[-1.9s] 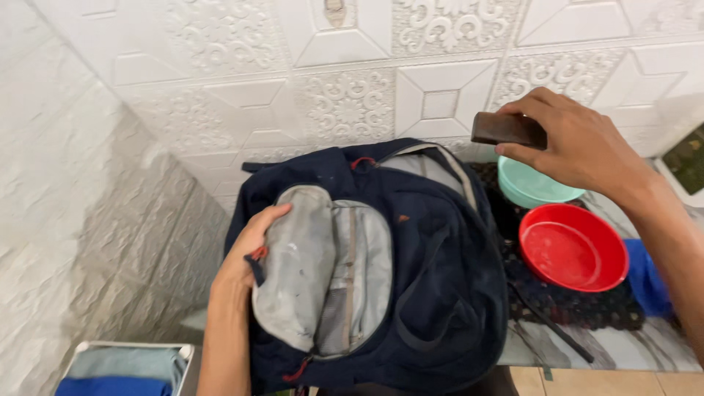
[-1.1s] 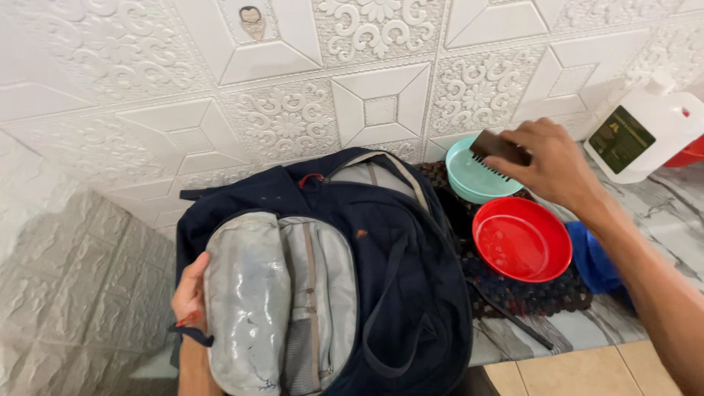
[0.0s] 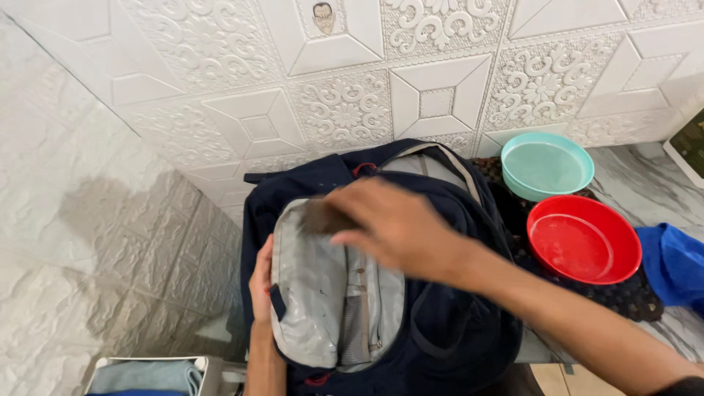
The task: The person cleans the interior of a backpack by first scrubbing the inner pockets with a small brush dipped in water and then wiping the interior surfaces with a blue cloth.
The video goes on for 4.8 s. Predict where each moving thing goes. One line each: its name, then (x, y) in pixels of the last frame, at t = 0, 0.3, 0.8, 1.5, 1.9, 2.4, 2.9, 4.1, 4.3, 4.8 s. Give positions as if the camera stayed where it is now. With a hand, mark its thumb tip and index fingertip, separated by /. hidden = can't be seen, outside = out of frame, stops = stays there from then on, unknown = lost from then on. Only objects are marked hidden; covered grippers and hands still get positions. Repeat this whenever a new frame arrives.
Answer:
navy backpack with grey lining: (380, 270) (381, 269) (380, 269) (378, 270) (379, 269) (368, 280) (379, 270) (362, 280) (363, 278) (361, 274)
wooden scrubbing brush: (328, 216) (278, 264) (312, 202) (366, 217) (320, 284) (333, 249) hidden (331, 243) (331, 237) (317, 225)
left hand: (272, 255)/(285, 242) (273, 264)/(286, 249) (269, 262)/(276, 246) (267, 298)/(256, 268) (229, 289)/(250, 273) (246, 280)/(257, 240) (234, 253)/(238, 256) (254, 279)/(230, 270) (248, 267)/(231, 261) (204, 276)/(234, 260)
right hand: (339, 252)/(333, 210) (290, 274)/(285, 236) (311, 248)/(313, 215) (356, 243)/(362, 210) (323, 307)/(315, 268) (331, 273)/(339, 248) (336, 261)/(320, 277) (328, 271)/(332, 235) (329, 266)/(333, 229) (319, 249)/(317, 214)

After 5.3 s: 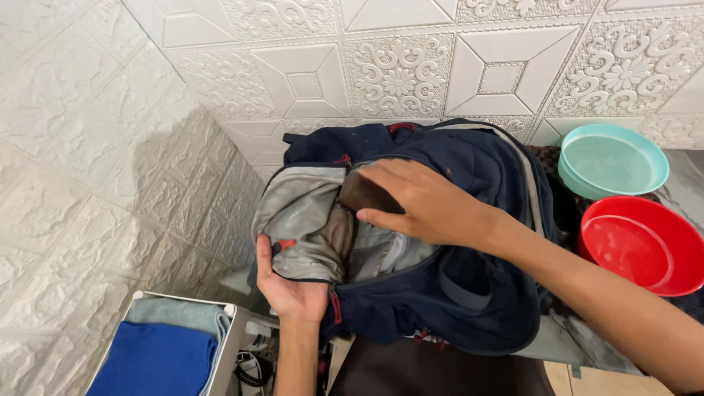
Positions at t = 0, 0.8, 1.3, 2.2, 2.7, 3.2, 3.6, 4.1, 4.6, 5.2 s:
navy backpack with grey lining: (405, 233) (416, 243) (414, 236) (412, 230) (406, 228) (415, 237) (418, 242) (417, 241) (415, 248) (417, 241)
wooden scrubbing brush: (368, 195) (346, 190) (437, 124) (631, 139) (676, 214) (408, 217) (351, 284) (363, 245) (349, 271) (348, 275)
left hand: (263, 240)/(288, 219) (376, 266)/(345, 227) (300, 253)/(306, 238) (297, 269)/(299, 253) (324, 282)/(319, 268) (308, 272)/(315, 248) (305, 271)/(319, 250) (304, 271)/(317, 245) (296, 278)/(314, 245) (295, 278)/(313, 246)
right hand: (363, 221)/(356, 180) (340, 213)/(349, 184) (428, 156)/(423, 100) (616, 158)/(631, 135) (658, 235)/(676, 204) (433, 243)/(407, 213) (363, 283)/(346, 264) (374, 271)/(353, 249) (367, 279)/(351, 248) (356, 288)/(351, 258)

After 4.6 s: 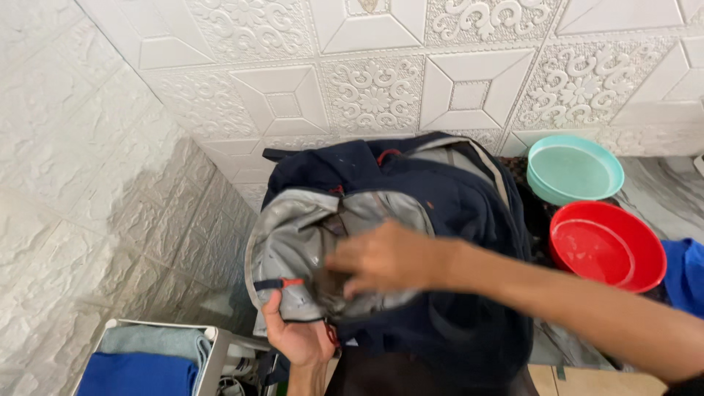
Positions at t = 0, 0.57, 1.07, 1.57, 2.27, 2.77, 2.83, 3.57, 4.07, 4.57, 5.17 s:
navy backpack with grey lining: (394, 257) (395, 250) (391, 250) (389, 247) (386, 242) (394, 249) (394, 245) (400, 247) (397, 240) (396, 248) (397, 250)
wooden scrubbing brush: (330, 284) (329, 287) (417, 157) outside (688, 308) (672, 304) stops
blue wiping cloth: (684, 275) (684, 275) (684, 275) (684, 275) (684, 275) (689, 265) outside (332, 257) (331, 290) (325, 236) (303, 270)
left hand: (277, 294)/(294, 259) (275, 294)/(293, 260) (271, 295)/(278, 268) unknown
right hand: (348, 290)/(330, 260) (337, 300)/(331, 270) (419, 193)/(428, 145) outside (658, 330)/outside outside outside (341, 298)/(324, 292) (340, 308)/(332, 305) (333, 252)/(315, 240) (317, 302)/(299, 286)

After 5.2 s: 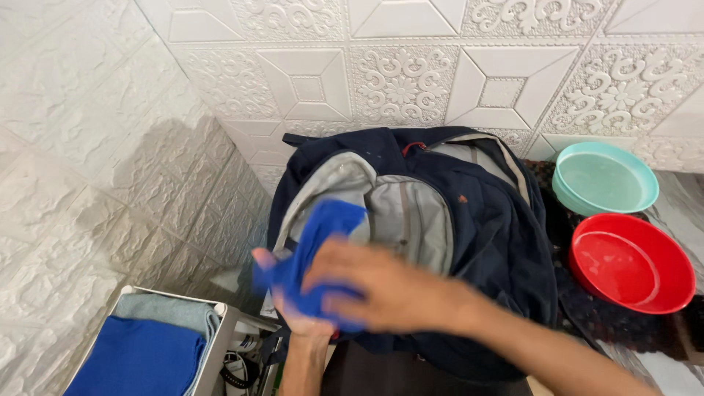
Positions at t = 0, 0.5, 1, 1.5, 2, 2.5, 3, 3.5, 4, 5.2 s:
blue wiping cloth: (317, 259) (327, 232) (329, 215) (324, 209) (374, 154) (341, 241) (322, 287) (330, 280) (445, 183) (348, 238)
left hand: (259, 260)/(310, 235) (262, 268)/(312, 234) (268, 263)/(318, 227) (273, 264)/(313, 230) (268, 268)/(310, 232) (267, 258)/(315, 225) (266, 255)/(310, 240) (259, 255)/(314, 223) (341, 263)/(319, 232) (280, 240)/(310, 222)
right hand: (331, 293)/(314, 275) (340, 265)/(324, 245) (335, 254)/(315, 224) (325, 255)/(314, 230) (381, 169)/(377, 143) (340, 291)/(336, 274) (337, 317)/(327, 303) (350, 297)/(339, 274) (468, 173)/(456, 169) (351, 263)/(350, 248)

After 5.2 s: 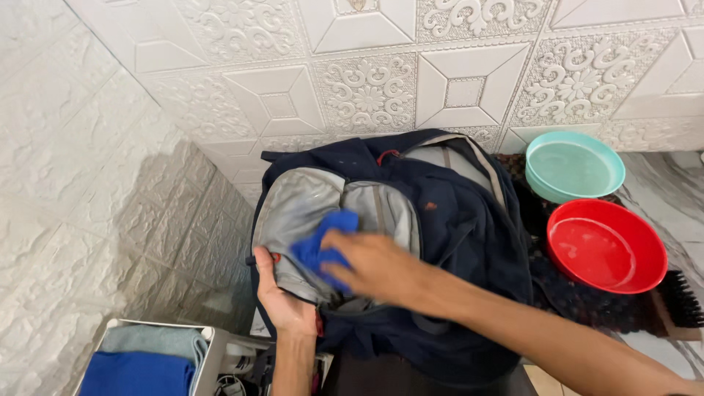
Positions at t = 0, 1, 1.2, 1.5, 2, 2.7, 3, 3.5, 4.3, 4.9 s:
blue wiping cloth: (327, 249) (339, 218) (316, 251) (308, 207) (348, 196) (361, 235) (365, 187) (392, 185) (382, 189) (395, 166)
left hand: (260, 258)/(290, 237) (253, 267)/(284, 241) (253, 263)/(286, 241) (253, 264)/(287, 237) (248, 267)/(284, 239) (264, 266)/(279, 246) (359, 280)/(335, 236) (233, 240)/(256, 215) (363, 197)/(342, 193) (315, 253)/(291, 240)
right hand: (330, 274)/(328, 259) (343, 223)/(342, 212) (320, 289)/(324, 278) (318, 226)/(311, 210) (364, 184)/(368, 195) (360, 234)/(357, 230) (361, 195)/(358, 180) (395, 174)/(395, 179) (389, 214)/(379, 182) (382, 176)/(394, 158)

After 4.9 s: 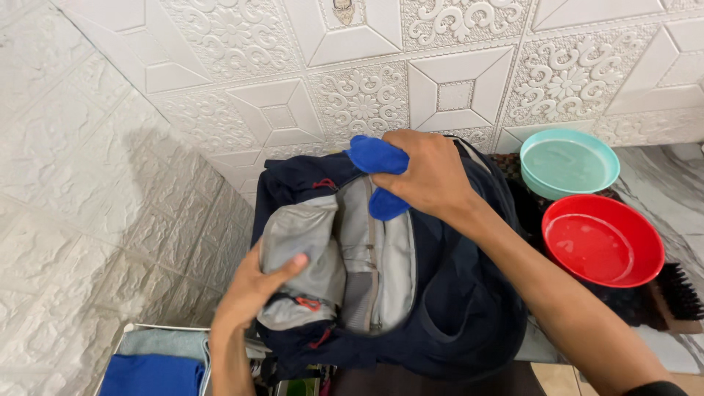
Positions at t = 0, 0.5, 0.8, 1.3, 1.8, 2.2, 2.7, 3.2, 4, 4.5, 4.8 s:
navy backpack with grey lining: (391, 255) (385, 255) (388, 251) (393, 257) (385, 262) (374, 245) (381, 255) (384, 264) (386, 259) stops
blue wiping cloth: (380, 171) (360, 179) (372, 176) outside (689, 226) stops
left hand: (313, 255)/(292, 244) (269, 240)/(270, 227) (268, 232)/(272, 217) (305, 243)/(299, 236) (271, 223)/(286, 227) (230, 209)/(260, 201) (222, 216)/(253, 209) (233, 222)/(260, 203) (250, 266)/(250, 259) (316, 308)/(282, 313) (308, 288)/(263, 284)
right hand: (376, 180)/(387, 163) (374, 196)/(371, 170) (372, 192)/(382, 166) (648, 179)/(637, 178) (563, 249)/(559, 215) (337, 261)/(337, 221) (344, 279)/(333, 211) (334, 275)/(326, 217) (347, 222)/(345, 217) (332, 220)/(327, 213) (336, 206)/(332, 205)

